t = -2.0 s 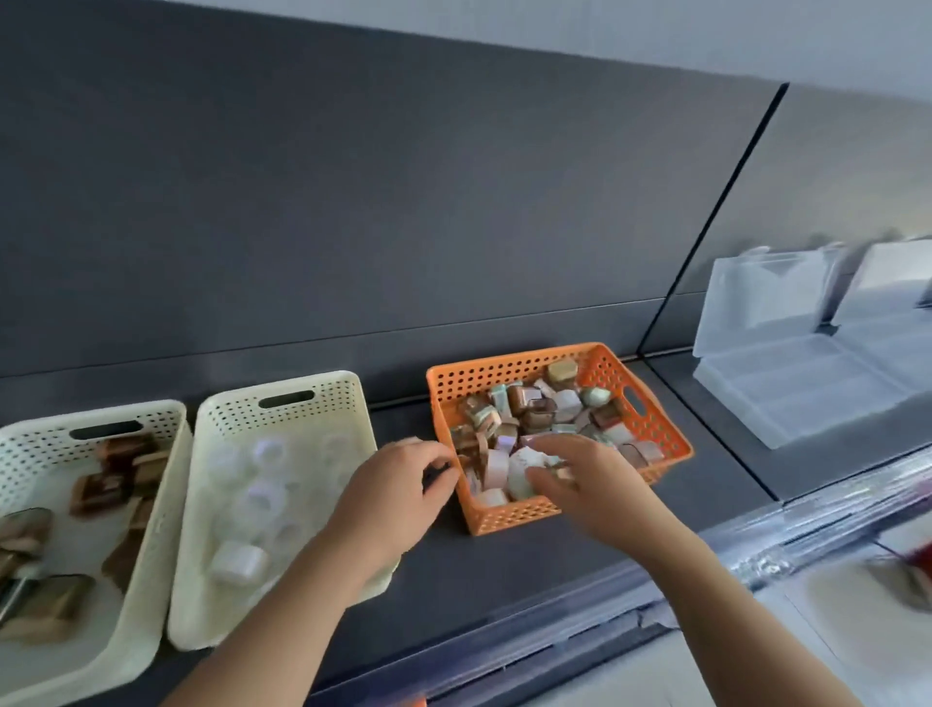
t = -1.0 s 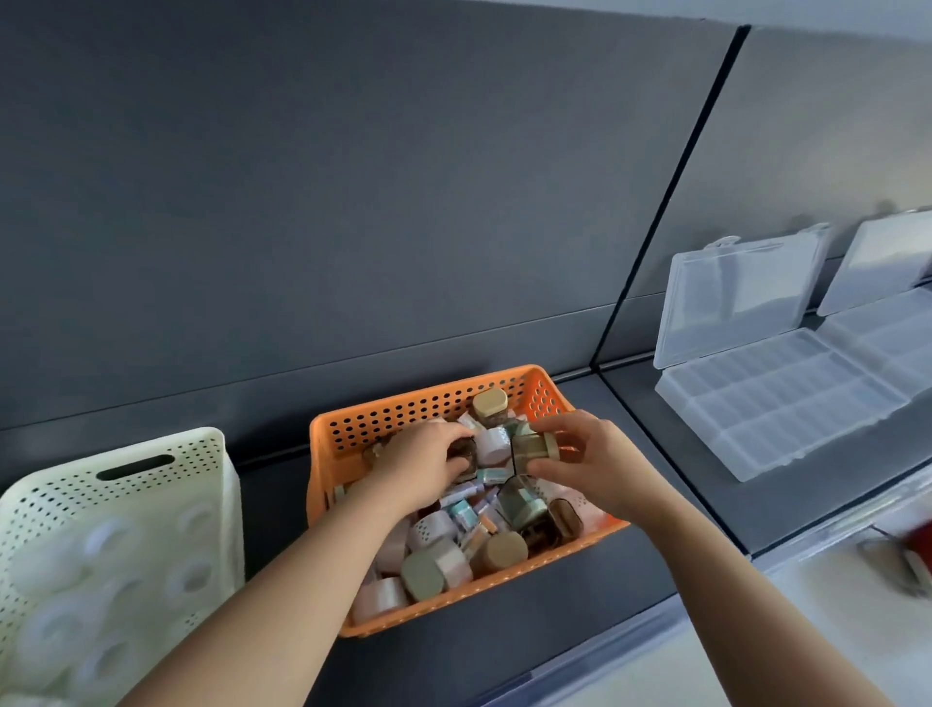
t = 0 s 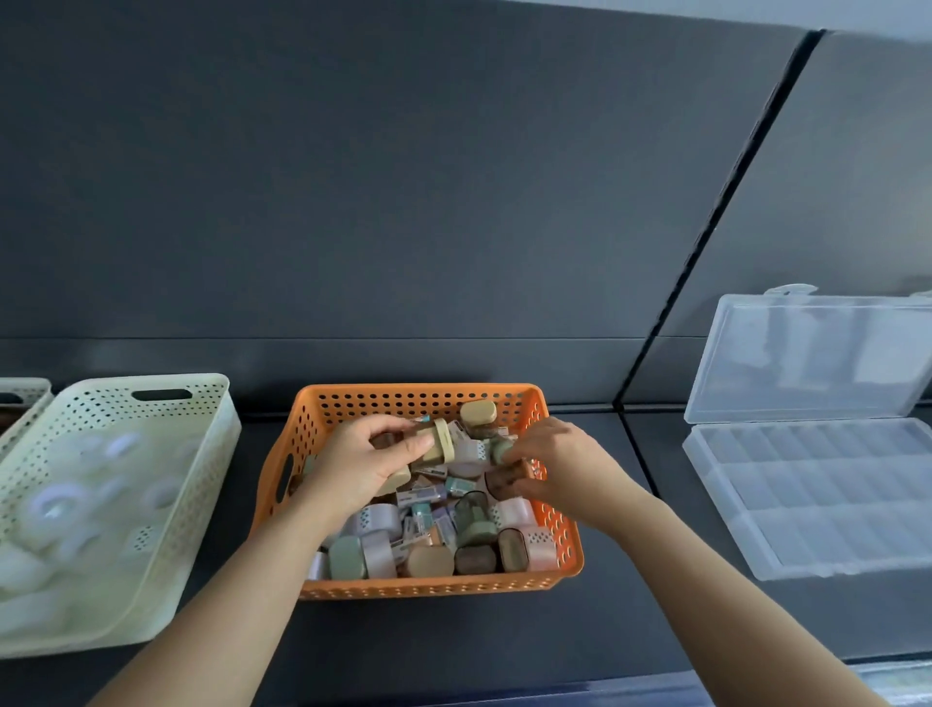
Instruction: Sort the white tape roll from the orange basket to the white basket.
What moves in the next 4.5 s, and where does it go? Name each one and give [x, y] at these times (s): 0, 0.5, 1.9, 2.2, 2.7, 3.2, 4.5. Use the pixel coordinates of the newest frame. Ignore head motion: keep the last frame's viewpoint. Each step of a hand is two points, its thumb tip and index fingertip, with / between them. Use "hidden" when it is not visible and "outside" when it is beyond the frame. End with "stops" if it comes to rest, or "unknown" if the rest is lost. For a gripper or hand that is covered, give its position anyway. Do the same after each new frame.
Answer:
brown sharpeners with tan lids: [428, 443] [398, 433] outside outside outside hidden hidden
tan-lidded sharpener: [478, 414] [477, 410] outside outside outside outside hidden
left hand: [434, 434]/[422, 425] [402, 426]/[391, 411] outside outside outside [45, 437]/[92, 426] [330, 415]/[329, 390]
right hand: [507, 483]/[499, 457] [480, 402]/[498, 423] outside outside outside [146, 465]/[168, 427] [379, 474]/[395, 471]

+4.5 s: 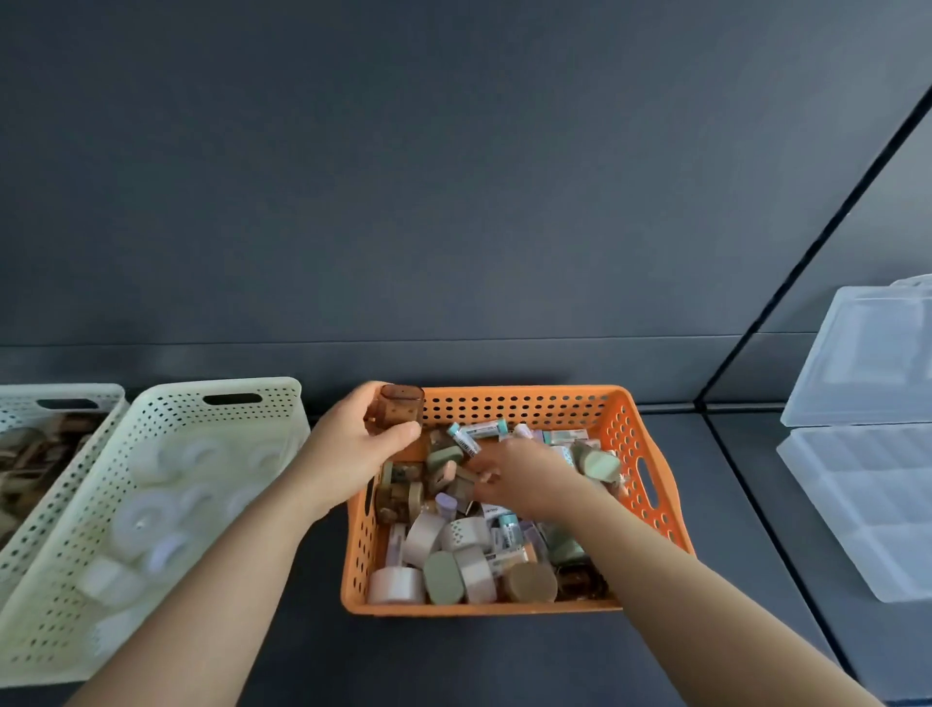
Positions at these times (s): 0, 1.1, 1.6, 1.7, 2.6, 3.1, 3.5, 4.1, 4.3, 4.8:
pair of brown sharpeners: [398, 405] [424, 481] [446, 476] [414, 481] outside outside hidden hidden hidden hidden
green and brown sharpeners: [565, 542] [565, 542] [549, 510] [515, 485] outside outside hidden hidden hidden hidden
left hand: [416, 424]/[412, 397] [430, 488]/[433, 458] [462, 492]/[447, 451] [433, 494]/[419, 449] outside outside outside [416, 462]/[429, 435] [480, 478]/[487, 452] [474, 505]/[490, 475]
right hand: [462, 484]/[473, 478] [591, 489]/[575, 488] [536, 518]/[541, 482] [507, 487]/[515, 456] outside outside outside/[2, 439] [520, 485]/[512, 451] [551, 473]/[545, 436] [574, 499]/[543, 470]

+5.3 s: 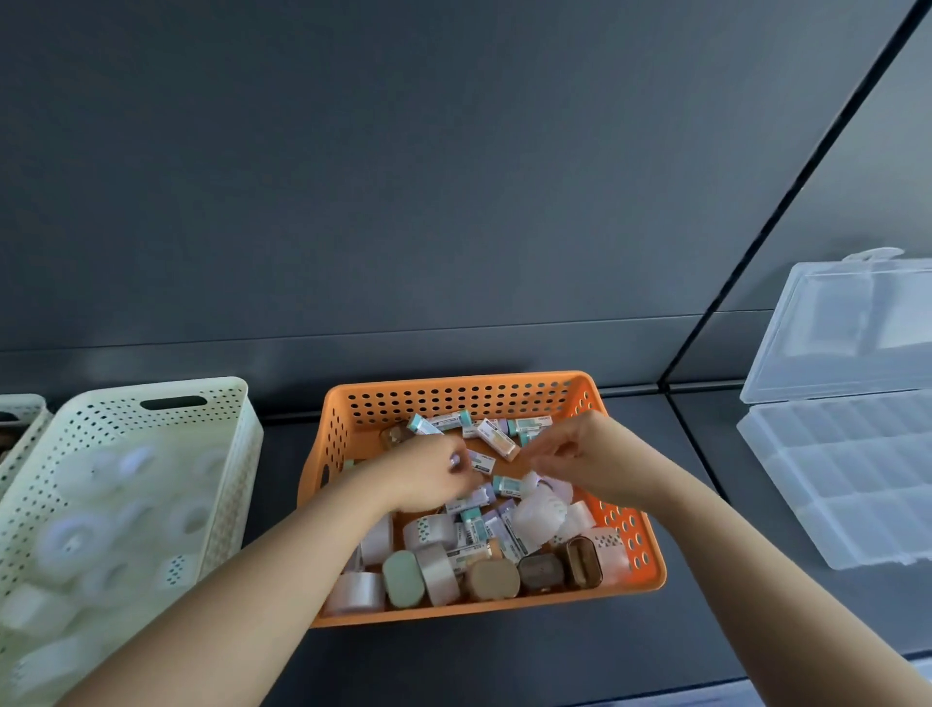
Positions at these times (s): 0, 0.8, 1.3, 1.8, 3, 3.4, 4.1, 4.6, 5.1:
bunch of purple-tipped erasers: [434, 434] [408, 425] [417, 417] [380, 393] outside outside outside stops
bunch of pastel erasers: [497, 439] [477, 420] [471, 439] [451, 430] outside outside outside stops
left hand: [481, 479]/[472, 477] [409, 433]/[410, 421] [425, 432]/[402, 431] [402, 394]/[387, 417] outside outside outside outside [410, 442]/[423, 412]
right hand: [531, 457]/[516, 459] [483, 428]/[481, 417] [462, 454]/[490, 445] [449, 430]/[458, 438] outside outside outside outside [469, 459]/[475, 444]

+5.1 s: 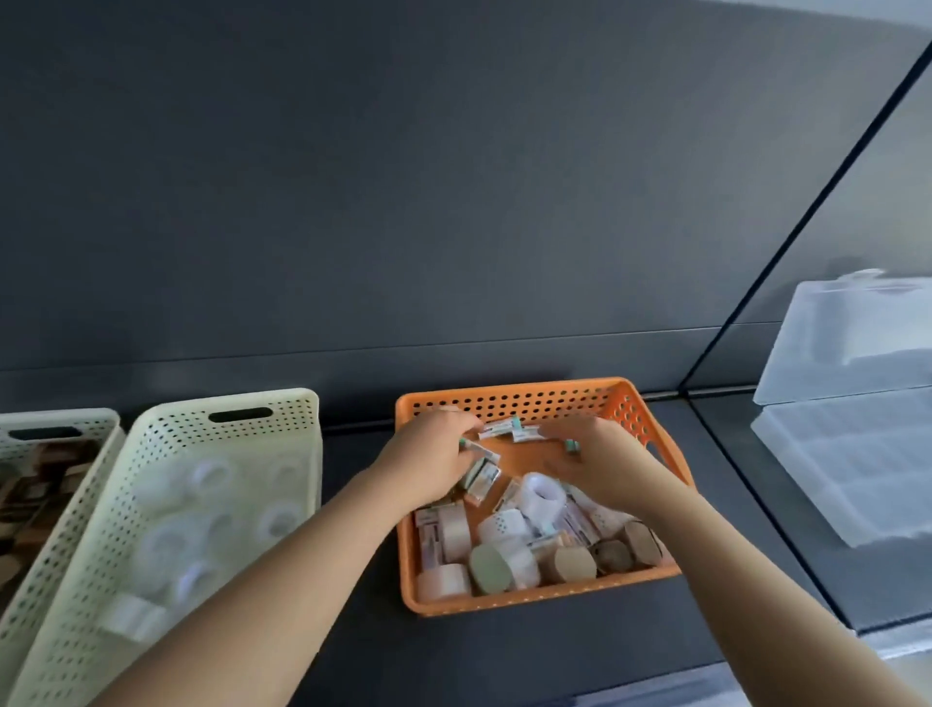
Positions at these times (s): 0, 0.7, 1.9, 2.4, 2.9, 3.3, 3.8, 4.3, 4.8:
handful of wrapped erasers: [479, 469] [493, 467] [478, 424] [497, 424] [381, 437] outside outside outside outside
bunch of teal-tipped erasers: hidden hidden [530, 465] [551, 413] [446, 420] [75, 492] outside outside outside
white tape roll: [540, 497] [578, 441] hidden [552, 455] stops
left hand: [482, 444]/[488, 417] [506, 471]/[491, 458] [482, 436]/[482, 435] [493, 423]/[487, 427] [425, 437]/[415, 441] outside outside outside outside
right hand: [539, 458]/[538, 445] [573, 446]/[550, 414] [537, 463]/[529, 455] [558, 418]/[554, 408] [432, 418]/[439, 436] [57, 484]/[83, 503] outside outside outside

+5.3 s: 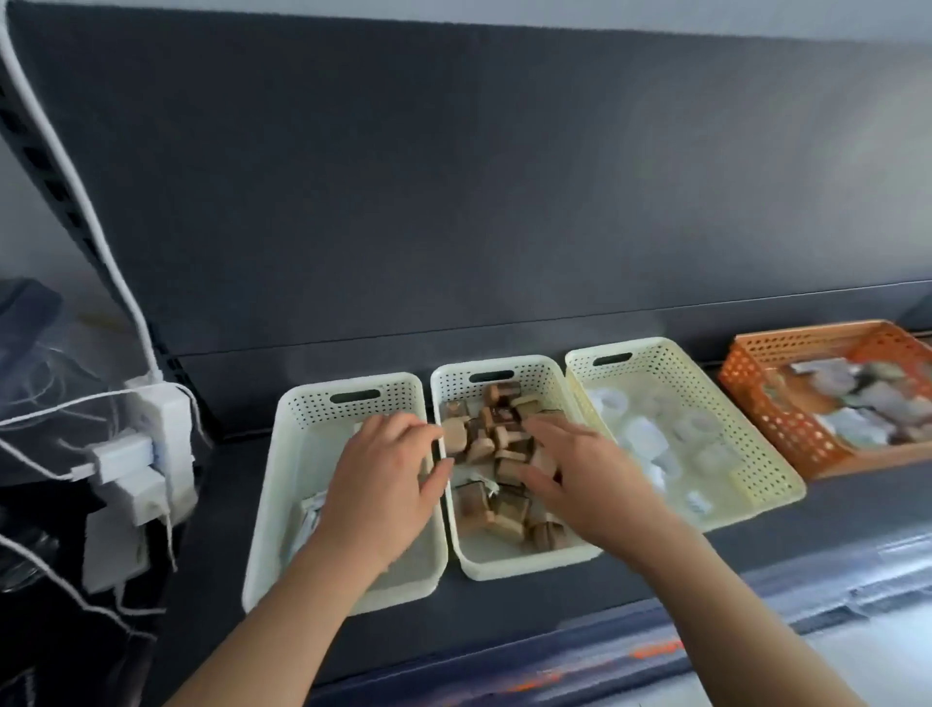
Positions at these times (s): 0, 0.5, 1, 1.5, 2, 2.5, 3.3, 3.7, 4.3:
white tape roll: [829, 380] [829, 380] [829, 380] [829, 380] [830, 377] [832, 375] [702, 426] [698, 468] [698, 468]
white tape roll: [889, 396] [889, 396] [889, 396] [886, 394] [861, 399] [856, 400] [757, 359] [677, 411] [672, 409]
white tape roll with dotted core: hidden hidden hidden [839, 405] [808, 370] [770, 392] [687, 440] [643, 394] hidden
left hand: [449, 460]/[439, 432] [829, 469]/[812, 436] [886, 406]/[858, 393] [855, 404]/[838, 407] [829, 374]/[824, 351] [840, 385]/[834, 372] [712, 438]/[702, 426] [656, 371]/[651, 377] [646, 383]/[620, 359]
right hand: [517, 457]/[514, 415] [925, 498]/[908, 447] outside [905, 400]/[899, 396] [889, 402]/[865, 396] [888, 402]/[861, 394] [804, 366]/[780, 355] [717, 403]/[691, 402] [690, 371]/[680, 368]

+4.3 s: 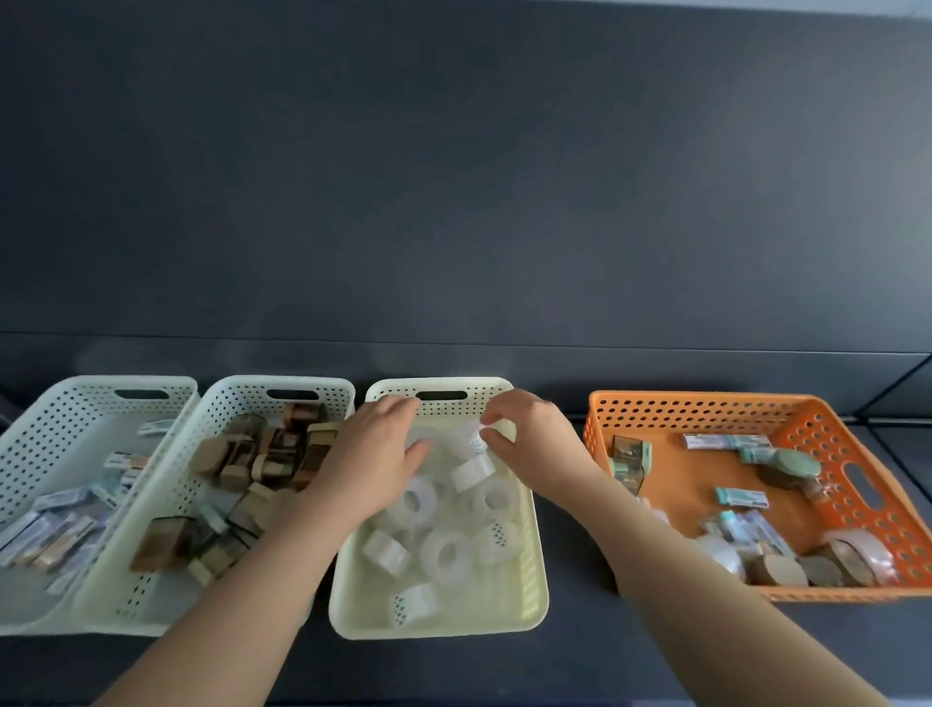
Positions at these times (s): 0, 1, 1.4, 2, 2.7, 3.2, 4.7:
green-lidded sharpener pair: [629, 461] [652, 452] [650, 458] [650, 468] [647, 466] [346, 459] hidden
green-lidded sharpener: [791, 468] [794, 465] [773, 472] [711, 513] [634, 469] [567, 431] hidden
green-lidded sharpener: [695, 562] [695, 562] [695, 562] [695, 562] [679, 511] [524, 428] [290, 424]
left hand: [427, 436]/[416, 400] [653, 430]/[653, 412] [655, 477]/[646, 442] [681, 496]/[638, 436] [679, 490]/[634, 437] [396, 481]/[346, 441] [239, 436]/[240, 418]
right hand: [486, 430]/[483, 423] [802, 464]/[782, 435] [776, 478]/[753, 455] [708, 552]/[680, 519] [687, 530]/[655, 490] [531, 451]/[525, 417] [292, 414]/[308, 388]

